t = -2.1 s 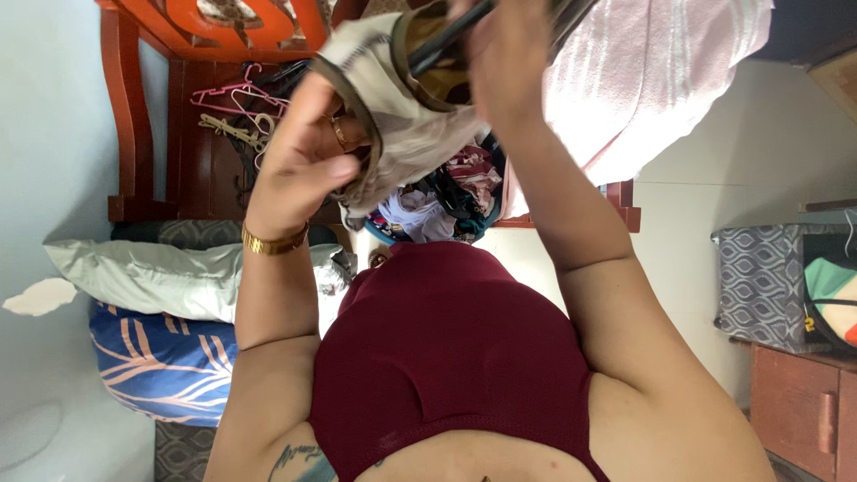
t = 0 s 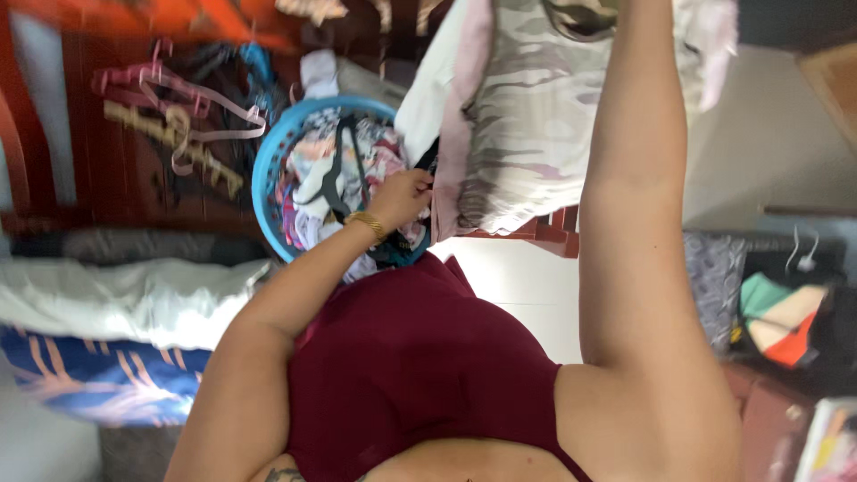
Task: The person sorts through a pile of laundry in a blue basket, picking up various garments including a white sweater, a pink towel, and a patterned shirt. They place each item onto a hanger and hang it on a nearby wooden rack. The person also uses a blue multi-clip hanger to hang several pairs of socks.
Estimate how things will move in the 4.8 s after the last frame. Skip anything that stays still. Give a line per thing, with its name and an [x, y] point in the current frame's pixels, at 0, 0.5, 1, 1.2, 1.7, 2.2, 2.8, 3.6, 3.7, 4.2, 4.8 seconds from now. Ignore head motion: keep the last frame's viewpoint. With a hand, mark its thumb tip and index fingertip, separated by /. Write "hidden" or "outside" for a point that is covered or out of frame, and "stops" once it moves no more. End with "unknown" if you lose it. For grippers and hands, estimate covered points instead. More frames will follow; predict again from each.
dark gray plastic hanger: [341, 174] [341, 174] [341, 174] [341, 174] [367, 151] [399, 146] [416, 165] [383, 168] [390, 166] [422, 155] [422, 155]
white garment with pastel print: [319, 185] [319, 185] [338, 180] [347, 189] [314, 213] [353, 208] [357, 289] [357, 289] [357, 289] [363, 276] [340, 269]
floral patterned garment: [362, 145] [362, 145] [362, 145] [362, 145] [362, 145] [362, 145] [380, 147] [347, 183] [351, 183] [368, 176] [368, 176]
pale lavender garment: [360, 238] [360, 238] [360, 238] [360, 238] [360, 238] [360, 238] [360, 238] [360, 238] [360, 238] [360, 238] [397, 265]
left hand: [426, 194]/[426, 181] [334, 193]/[310, 186] [350, 198]/[310, 191] [348, 203]/[341, 201] [282, 221]/[291, 206] [371, 231]/[374, 227] [384, 172]/[378, 130] [362, 267]/[365, 235] [367, 263]/[368, 229] [374, 266]/[321, 249] [343, 284]/[337, 268]

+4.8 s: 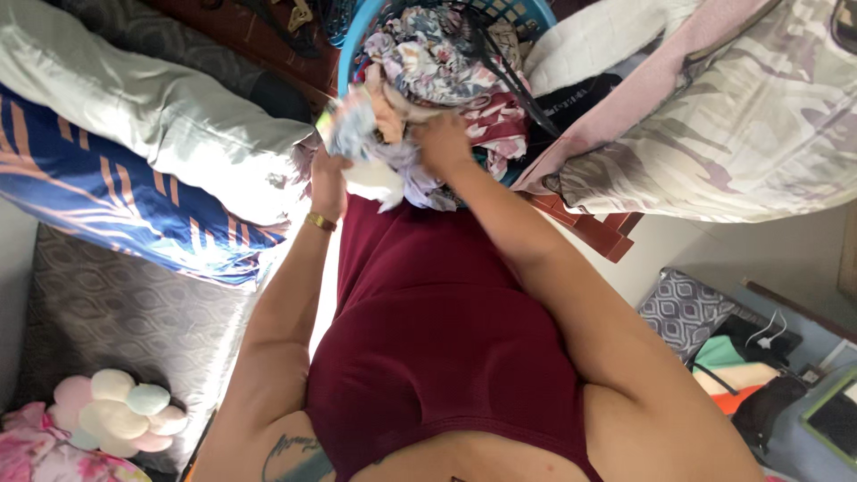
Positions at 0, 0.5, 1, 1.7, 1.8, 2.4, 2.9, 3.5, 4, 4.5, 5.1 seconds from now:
white garment with pastel print: [356, 145] [347, 102] [376, 75] [374, 10] stops
pale lavender garment: [418, 171] [507, 94] [482, 73] [450, 14] stops
teal underwear with black waistband: [445, 159] [445, 159] [445, 159] [436, 137] [431, 140] [446, 55] [450, 137] [373, 68] [331, 36] [280, 0] outside
left hand: [348, 159]/[349, 138] [342, 123]/[343, 83] [406, 110]/[371, 64] [428, 141]/[425, 137] [427, 139]/[426, 128] [448, 70]/[432, 34] [449, 111]/[451, 99] [343, 47]/[317, 48] [293, 9]/[284, 24] outside outside
right hand: [429, 142]/[411, 121] [565, 75]/[568, 41] [530, 31]/[539, 7] [430, 142]/[431, 140] [446, 120]/[446, 120] [472, 58]/outside [464, 134]/[460, 34] [405, 91]/[429, 81] outside outside outside

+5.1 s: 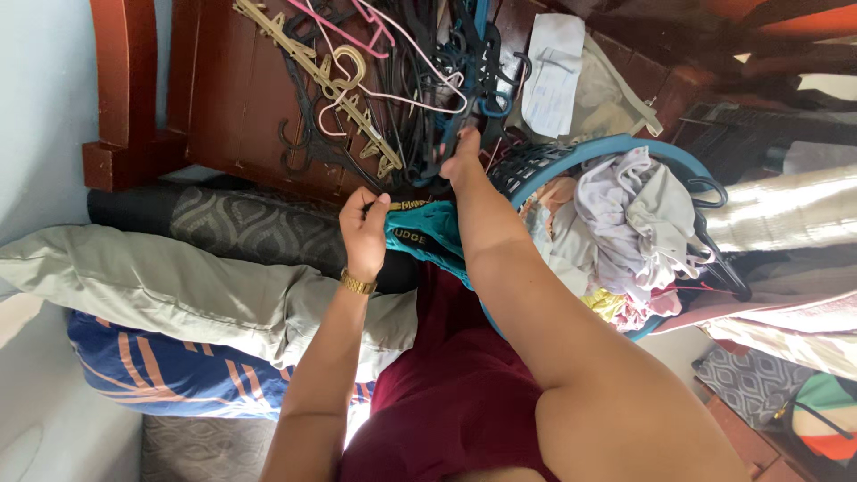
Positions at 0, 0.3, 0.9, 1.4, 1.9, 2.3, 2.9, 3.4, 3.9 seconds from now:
teal underwear with black waistband: [426, 234] [428, 238] [450, 270] [509, 364] outside outside outside outside outside
blue multi-clip hanger: [469, 87] [468, 91] [473, 154] [584, 275] [765, 407] outside outside outside outside
left hand: [384, 197]/[377, 216] [384, 209]/[373, 230] [390, 239]/[379, 259] [497, 370]/[485, 322] outside outside outside outside outside
right hand: [463, 122]/[454, 128] [468, 109]/[456, 114] [469, 143]/[471, 149] [592, 313]/[578, 294] outside/[765, 438] outside outside outside outside

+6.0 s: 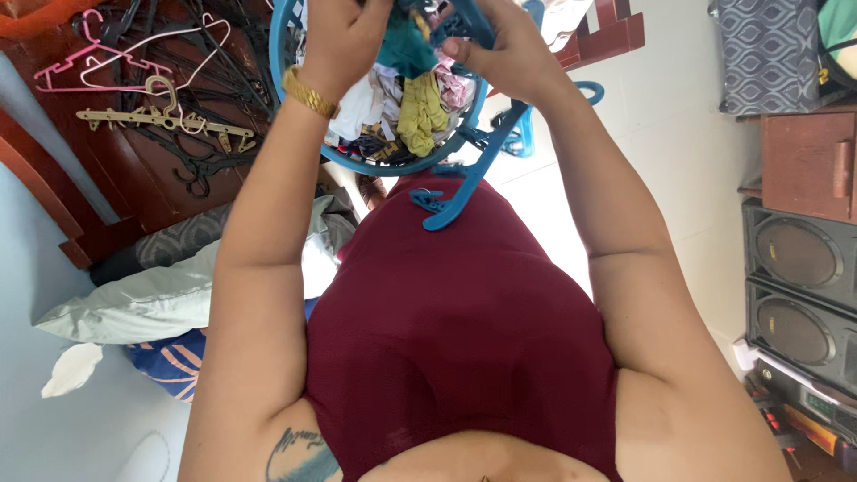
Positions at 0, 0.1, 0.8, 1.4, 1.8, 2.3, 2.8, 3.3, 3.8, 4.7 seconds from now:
teal underwear with black waistband: [404, 43] [398, 43] [375, 74] [381, 62] [386, 62] [390, 56] hidden hidden hidden hidden
blue multi-clip hanger: [502, 114] [499, 114] [489, 128] [474, 118] [473, 113] [484, 94] [483, 88] [497, 83] [509, 66] [486, 74]
dark gray underwear with gold-lettered band: [372, 145] [372, 145] [375, 153] [360, 95] [374, 141] [371, 92] [380, 105] [379, 108] [380, 116] [378, 96]
left hand: outside [356, 18]/[342, 16] [389, 158]/[383, 147] [354, 81]/[344, 75] [374, 86]/[370, 81] [375, 51]/[368, 48] [382, 54]/[380, 53] [362, 45]/[359, 41] [374, 65]/[379, 53] [367, 15]/[364, 13]
right hand: [441, 51]/[449, 7] [438, 50]/[442, 15] [429, 61]/[425, 45] [427, 69]/[424, 49] [405, 65]/[404, 34] [408, 49]/[425, 23] [407, 40]/outside [409, 30]/outside [411, 28]/[418, 10] [449, 47]/[447, 17]

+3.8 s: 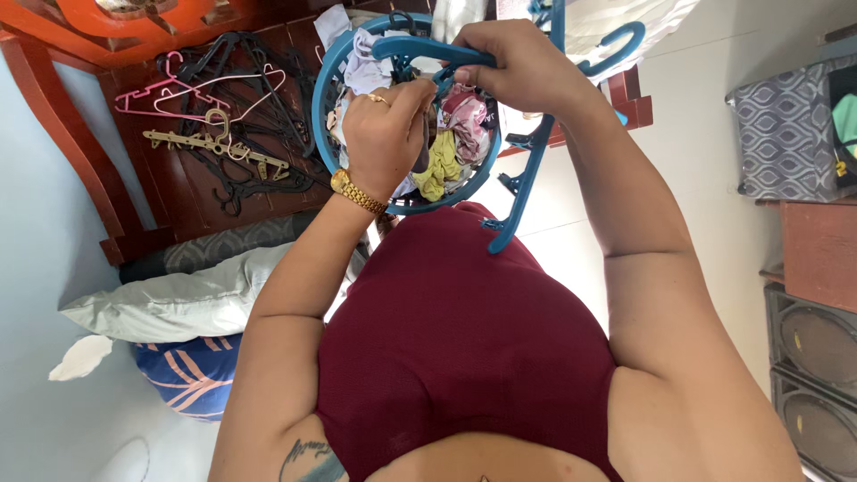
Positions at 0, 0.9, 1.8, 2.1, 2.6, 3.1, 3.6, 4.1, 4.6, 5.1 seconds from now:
teal underwear with black waistband: hidden hidden [401, 62] [405, 82] [407, 63] [397, 63] [403, 64] [403, 61] [405, 70] [393, 57]
blue multi-clip hanger: [536, 114] [514, 122] [475, 134] [497, 125] [474, 125] [478, 110] [483, 113] [483, 114] [497, 114] [497, 120]
dark gray underwear with gold-lettered band: [426, 131] [425, 116] [411, 92] [420, 103] [422, 119] hidden hidden hidden [432, 94] [427, 76]
mauve underwear with red-blue waistband: hidden hidden hidden [379, 166] [373, 132] [421, 124] [426, 126] [431, 116] [450, 130] [463, 123]
left hand: [422, 96]/[429, 87] [422, 57]/[421, 55] [385, 182]/[381, 181] [389, 168]/[381, 170] [366, 87]/[363, 104] [431, 135]/[425, 116] [438, 135]/[434, 119] [457, 135]/[446, 127] [437, 125]/[414, 123] [460, 170]/[496, 105]
right hand: [456, 74]/[463, 61] [484, 95]/[485, 72] [443, 110]/[460, 81] [456, 116]/[468, 88] [447, 117]/[451, 95] [452, 98]/[456, 82] [458, 92]/[463, 85] [453, 99]/[457, 88] [464, 87]/[471, 63] [469, 85]/[465, 3]

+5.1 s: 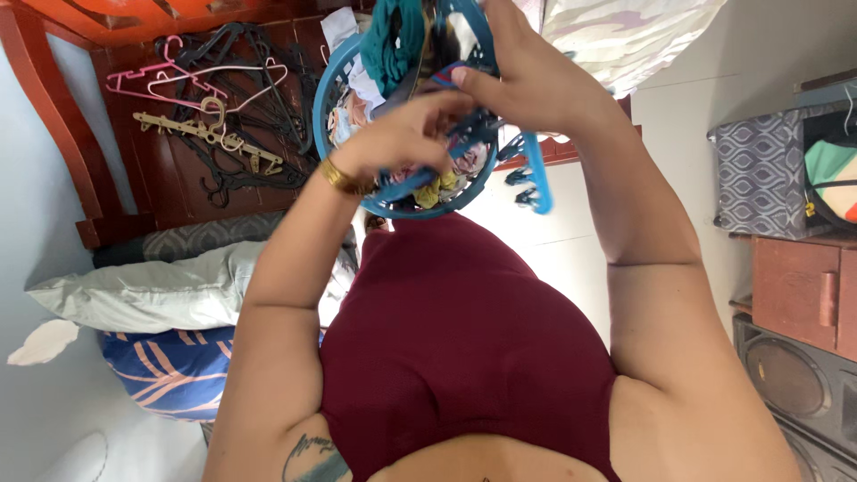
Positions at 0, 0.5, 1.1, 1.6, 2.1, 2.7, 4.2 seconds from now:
white garment with pastel print: [348, 123] [348, 123] [348, 123] [361, 147] [365, 160] [359, 153] [341, 69]
teal underwear with black waistband: [392, 40] hidden hidden [434, 47] [432, 81] [433, 83] [460, 77]
blue multi-clip hanger: [489, 114] [508, 128] [496, 141] [486, 153] [493, 150] [504, 155] [545, 154]
dark gray underwear with gold-lettered band: [428, 54] hidden hidden [422, 88] [423, 108] [421, 109] [445, 107]
mauve underwear with red-blue waistband: [455, 114] [429, 163] [434, 146] [439, 131] [434, 143] [438, 144] [468, 147]
left hand: [449, 161]/[488, 101] [423, 88]/[462, 85] [361, 135]/[360, 139] [384, 175]/[337, 139] [374, 161]/[371, 161] [385, 191]/[355, 154] [382, 147]/[394, 149]
right hand: [464, 77]/outside [480, 115]/[477, 81] unknown

